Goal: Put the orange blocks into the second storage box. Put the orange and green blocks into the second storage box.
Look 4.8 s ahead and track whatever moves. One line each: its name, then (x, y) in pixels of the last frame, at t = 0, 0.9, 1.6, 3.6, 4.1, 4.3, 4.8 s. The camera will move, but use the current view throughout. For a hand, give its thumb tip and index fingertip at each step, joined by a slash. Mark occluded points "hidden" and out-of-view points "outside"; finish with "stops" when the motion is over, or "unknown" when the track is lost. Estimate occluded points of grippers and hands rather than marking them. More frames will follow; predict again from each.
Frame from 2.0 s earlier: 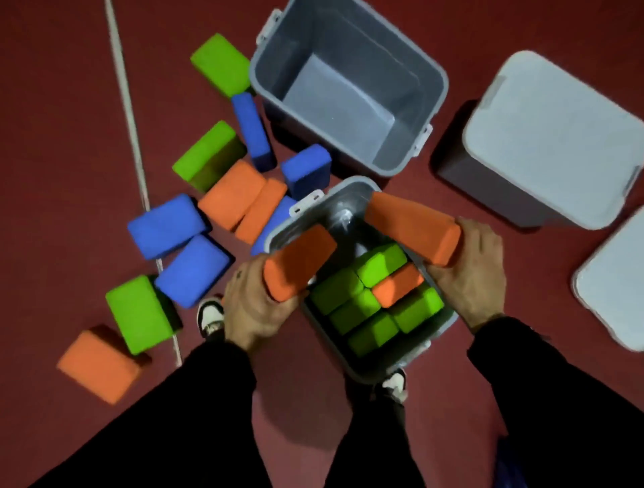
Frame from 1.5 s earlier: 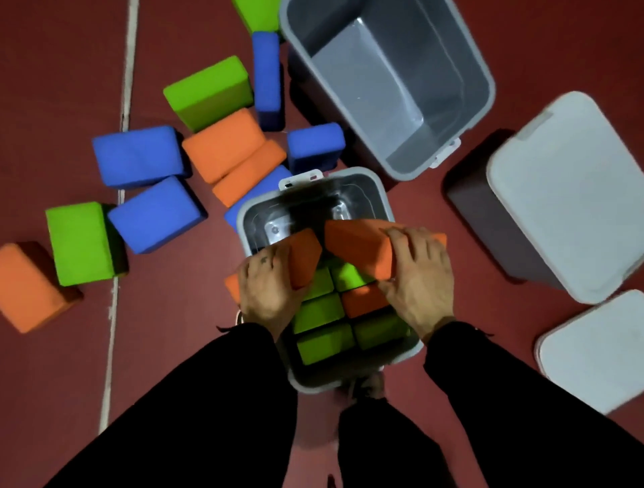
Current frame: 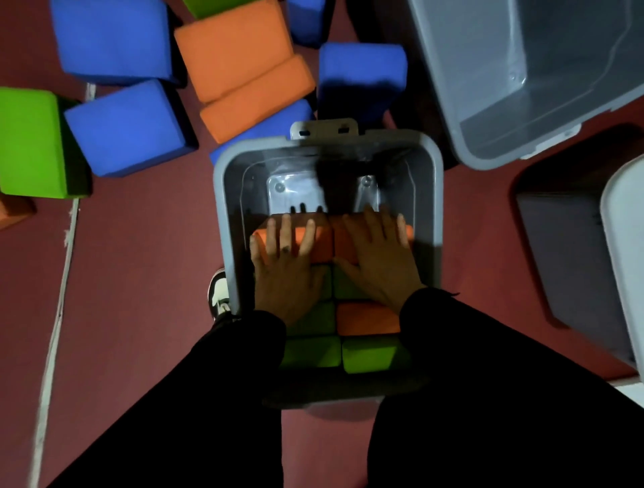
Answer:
orange foam block: (12, 211) (12, 211) (12, 211) (23, 248) (276, 243) (326, 239) (309, 211)
green foam block: (35, 143) (35, 143) (35, 143) (264, 287) (399, 206) (415, 207) (413, 193)
left hand: (321, 269)/(308, 227) outside outside outside (245, 310)/(215, 231) (299, 291)/(288, 215) (286, 247)/(280, 181)
right hand: (338, 256)/(351, 221) (63, 270)/(105, 255) outside (245, 388)/(363, 356) (435, 277)/(472, 210) (429, 267)/(476, 207) (434, 252)/(486, 188)

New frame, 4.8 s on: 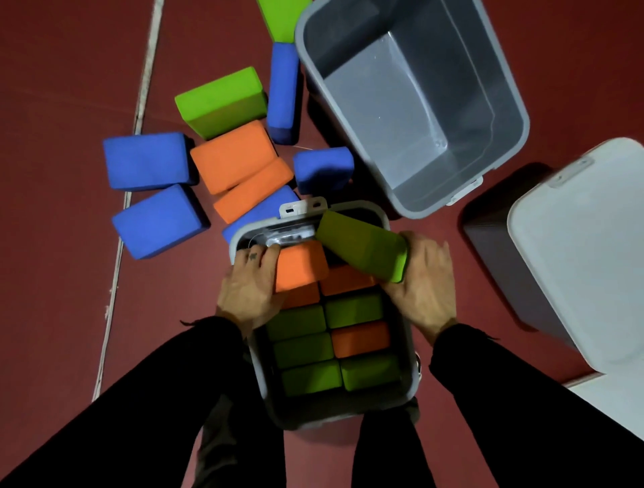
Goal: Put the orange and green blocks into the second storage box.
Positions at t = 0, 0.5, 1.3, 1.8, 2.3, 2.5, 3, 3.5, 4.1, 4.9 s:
orange foam block: (297, 266) (294, 269) (293, 259) (285, 221) stops
green foam block: (361, 246) (342, 258) (337, 255) (349, 213) stops
left hand: (284, 292)/(275, 250) (267, 289)/(271, 258) (303, 273)/(282, 244) (307, 341)/(313, 302) (309, 410)/(324, 357) (300, 400)/(315, 348) (311, 396)/(318, 346) (306, 377)/(290, 371) (298, 362)/(303, 353) (285, 340)/(296, 332)
right hand: (382, 282)/(404, 237) (366, 259)/(359, 241) (335, 263)/(342, 233) (377, 322)/(386, 308) (377, 343)/(389, 369) (375, 348)/(378, 353) (375, 357)/(370, 350) (386, 353)/(353, 336) (373, 351)/(353, 342) (363, 324)/(355, 317)

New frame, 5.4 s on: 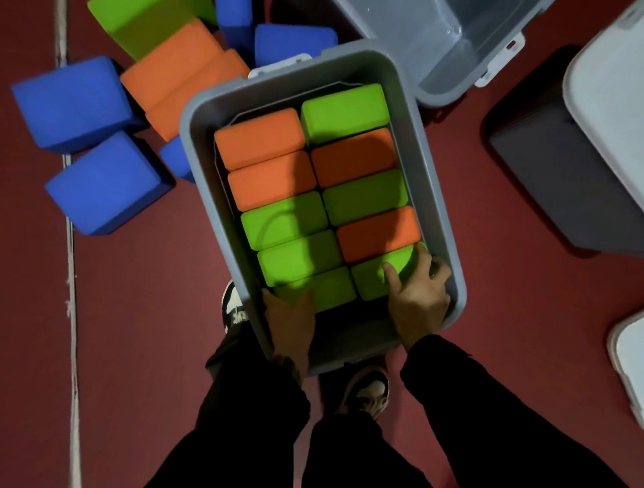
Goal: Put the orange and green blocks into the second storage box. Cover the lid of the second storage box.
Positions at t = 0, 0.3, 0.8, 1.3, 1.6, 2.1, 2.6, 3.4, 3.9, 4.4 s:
white box lid: (630, 362) (630, 362) (630, 362) (630, 362) (630, 362) (630, 362) (630, 362) (642, 326) (628, 324) outside
left hand: (315, 285)/(274, 287) (329, 277)/(302, 214) (320, 270)/(302, 202) (367, 220)/(357, 221) (474, 283)/(454, 271) outside outside outside outside outside
right hand: (387, 262)/(422, 249) (389, 256)/(384, 219) (357, 251)/(348, 215) (410, 220)/(399, 208) (530, 256)/(501, 249) outside outside outside outside outside

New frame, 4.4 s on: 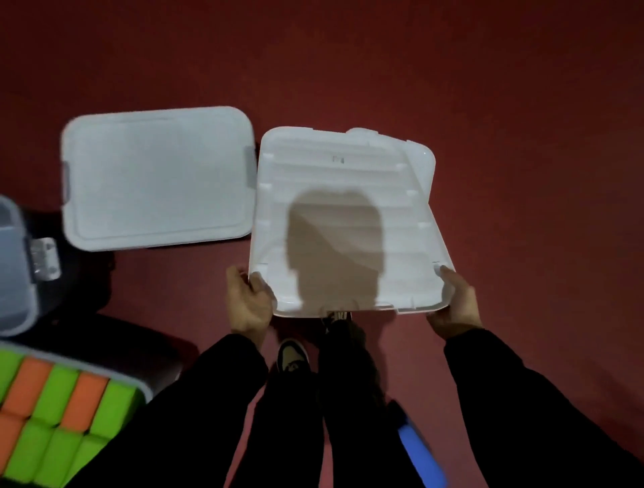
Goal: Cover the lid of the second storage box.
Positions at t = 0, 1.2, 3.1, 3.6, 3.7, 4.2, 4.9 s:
grey storage box: (70, 413) (70, 413) (86, 450) (52, 440) (65, 431) (85, 438) (80, 444)
white box lid: (345, 223) (49, 455) (93, 443) (56, 429) (65, 425) (85, 434) (75, 442)
left hand: (255, 274)/(253, 273) outside (126, 485)/(124, 483) outside outside outside outside
right hand: (433, 271)/(425, 264) (51, 470)/(101, 388) (58, 393)/(54, 371) (109, 399)/(130, 369) (105, 405)/(144, 369) (125, 377)/(140, 369) (127, 372)/(139, 357)

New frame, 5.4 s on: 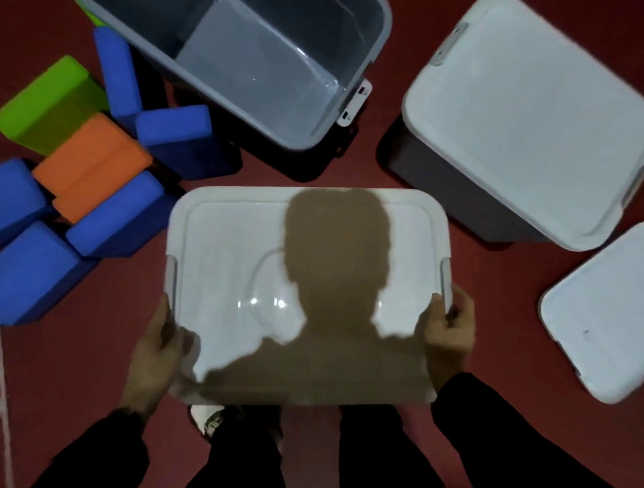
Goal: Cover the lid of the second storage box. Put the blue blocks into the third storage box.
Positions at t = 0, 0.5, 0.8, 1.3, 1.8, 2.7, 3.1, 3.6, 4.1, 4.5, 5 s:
grey storage box: (308, 302) (477, 301) (477, 313) (410, 345) (410, 345) hidden hidden hidden hidden hidden hidden
white box lid: (308, 296) (477, 294) (476, 297) (420, 167) stops
blue foam block: (121, 216) (121, 216) (121, 216) (121, 216) (121, 216) (166, 213) (169, 189) (212, 179) (175, 183) (106, 179) (46, 36)
blue foam block: (181, 139) (181, 139) (181, 139) (181, 139) (181, 139) (166, 151) (112, 112) (251, 50) (225, 154) (201, 131) (169, 99)
grey storage box: (257, 62) (257, 62) (257, 62) (257, 62) (257, 62) (257, 62) (257, 62) (257, 62) (210, 113) (229, 157) (225, 153)
left hand: (187, 332)/(172, 297) (370, 259)/(364, 225) (379, 251)/(366, 217) (272, 231)/(270, 209) (127, 237)/(118, 221) (151, 213)/(131, 176) (148, 192)/(144, 151) (189, 188)/(189, 139) (144, 184)/(158, 141) (39, 181)/(73, 135) outside
right hand: (437, 298)/(449, 290) (574, 359)/(587, 366) (545, 330)/(572, 316) (373, 219)/(371, 211) (184, 204)/(177, 183) (171, 159)/(140, 114) (119, 122)/(98, 48) (252, 65)/outside (208, 145)/(240, 113) (199, 135)/(224, 78) (196, 110)/(164, 60)

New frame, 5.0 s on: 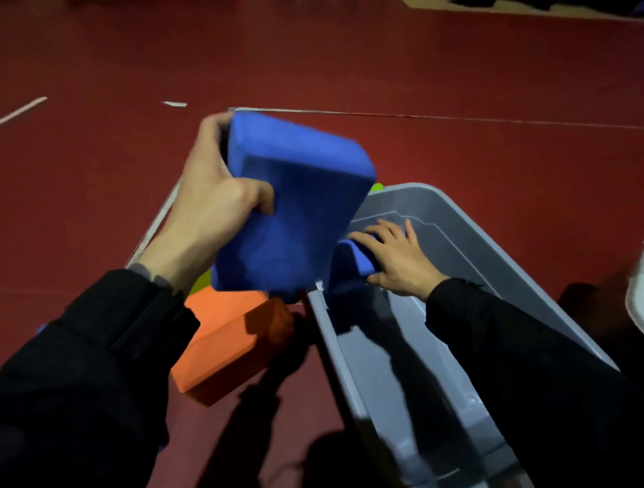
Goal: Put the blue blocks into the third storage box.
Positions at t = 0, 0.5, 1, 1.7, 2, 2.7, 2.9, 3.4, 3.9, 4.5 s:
blue foam block: (290, 201) (321, 200) (406, 220) (432, 232) (445, 262) (380, 248) (375, 233) (375, 220) (441, 401) (413, 381)
blue foam block: (352, 267) (343, 277) (356, 300) (375, 333) (382, 342) (372, 354) (390, 339) (543, 286) (520, 384) (500, 369)
left hand: (269, 206)/(256, 133) (309, 209)/(276, 145) (388, 234)/(366, 170) (396, 338)/(374, 303) (389, 279)/(377, 234) (367, 270)/(340, 228) (369, 261)/(330, 222) (358, 266)/(310, 214) (406, 422)/(404, 360) (406, 424)/(383, 370)
right hand: (369, 280)/(354, 234) (352, 261)/(350, 225) (425, 248)/(451, 188) (438, 261)/(453, 232) (457, 291)/(472, 247) (374, 339)/(394, 345) (388, 323)/(410, 310) (537, 249)/(558, 216) (520, 349)/(500, 299) (517, 346)/(480, 305)

